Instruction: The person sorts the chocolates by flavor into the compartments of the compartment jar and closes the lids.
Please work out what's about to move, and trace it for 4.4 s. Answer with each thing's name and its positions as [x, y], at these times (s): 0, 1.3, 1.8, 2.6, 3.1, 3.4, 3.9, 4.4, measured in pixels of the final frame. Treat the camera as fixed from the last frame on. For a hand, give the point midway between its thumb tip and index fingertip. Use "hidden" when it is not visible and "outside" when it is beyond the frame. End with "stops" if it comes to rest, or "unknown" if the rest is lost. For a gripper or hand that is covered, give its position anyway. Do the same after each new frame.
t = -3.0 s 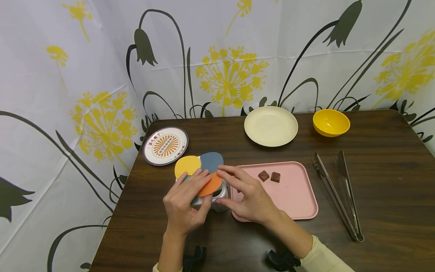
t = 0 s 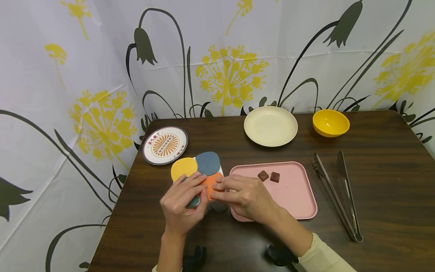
left hand: [198, 185] [202, 194] [209, 190] [205, 190] [206, 189] [206, 188] [199, 182] [197, 180]
right hand: [210, 191] [204, 193] [210, 193] [211, 193] [211, 191] [210, 190] [214, 180] [247, 173]

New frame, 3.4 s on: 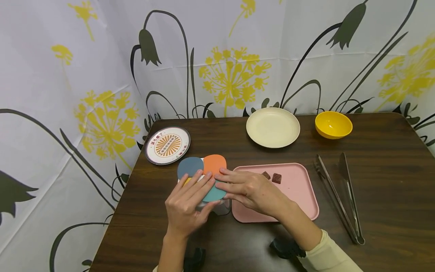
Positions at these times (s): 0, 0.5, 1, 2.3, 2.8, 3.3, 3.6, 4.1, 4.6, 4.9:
metal tongs: [343, 197] [343, 197] [343, 197] [343, 195] [346, 192] [335, 179] [310, 179] [279, 194] [273, 193] [272, 192]
left hand: [208, 188] [201, 182] stops
right hand: [212, 190] [216, 181] [249, 173] [330, 183] [335, 179] [320, 173] [296, 179] [262, 193] [255, 191] [255, 190]

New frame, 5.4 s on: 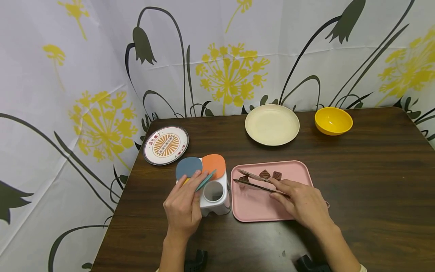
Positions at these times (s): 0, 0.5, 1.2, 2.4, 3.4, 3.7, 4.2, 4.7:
metal tongs: [278, 187] [279, 183] [256, 195] [282, 186] [307, 185] [307, 186] [309, 184] [312, 180]
square chocolate: [244, 180] [240, 170] [216, 188] hidden hidden hidden hidden hidden
square chocolate: [277, 175] [277, 175] [277, 175] [277, 175] [277, 175] [277, 174] [279, 172] [277, 164]
right hand: [261, 186] [265, 183] [245, 195] [270, 186] [293, 185] [295, 184] [296, 184] [297, 180]

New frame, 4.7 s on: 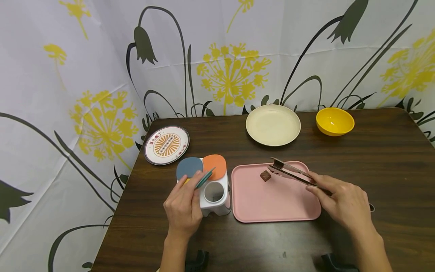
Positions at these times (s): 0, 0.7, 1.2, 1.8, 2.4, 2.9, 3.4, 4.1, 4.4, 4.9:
metal tongs: [313, 181] [271, 194] [257, 199] [257, 197] [279, 186] [292, 184] [293, 185] [294, 183] [296, 179] [286, 182]
square chocolate: [278, 165] [227, 187] [213, 195] hidden hidden hidden hidden hidden hidden hidden
square chocolate: [265, 176] [265, 176] [265, 176] [265, 176] [265, 176] [265, 176] [265, 176] [268, 171] [266, 164] [247, 168]
right hand: [298, 180] [260, 193] [245, 198] [244, 196] [266, 186] [279, 183] [280, 183] [282, 182] [283, 179] [273, 182]

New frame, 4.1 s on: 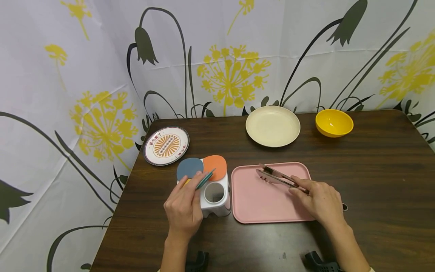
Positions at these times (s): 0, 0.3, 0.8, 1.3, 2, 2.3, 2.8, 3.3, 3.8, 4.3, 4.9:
metal tongs: [294, 184] [296, 179] [286, 182] [263, 198] [259, 198] [262, 195] [282, 187] [313, 183] [342, 190] [352, 194] [353, 194]
square chocolate: [268, 172] [266, 164] [248, 168] [220, 190] hidden hidden hidden hidden hidden hidden hidden
right hand: [282, 183] [283, 180] [274, 183] [251, 197] [247, 198] [253, 195] [270, 187] [299, 180] [328, 183] [338, 186] [340, 187]

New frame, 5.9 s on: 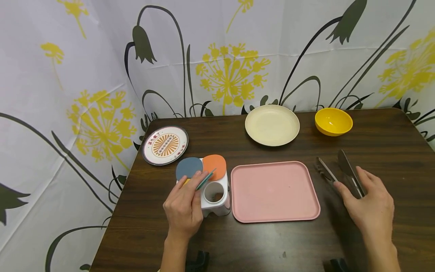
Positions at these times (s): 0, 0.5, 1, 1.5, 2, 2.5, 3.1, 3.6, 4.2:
left hand: [194, 180] [194, 181] [194, 181] [195, 182] [198, 186] [202, 192] [200, 187] stops
right hand: [335, 174] [266, 178] [222, 185] [211, 187] [208, 191] [209, 195] [209, 200] stops

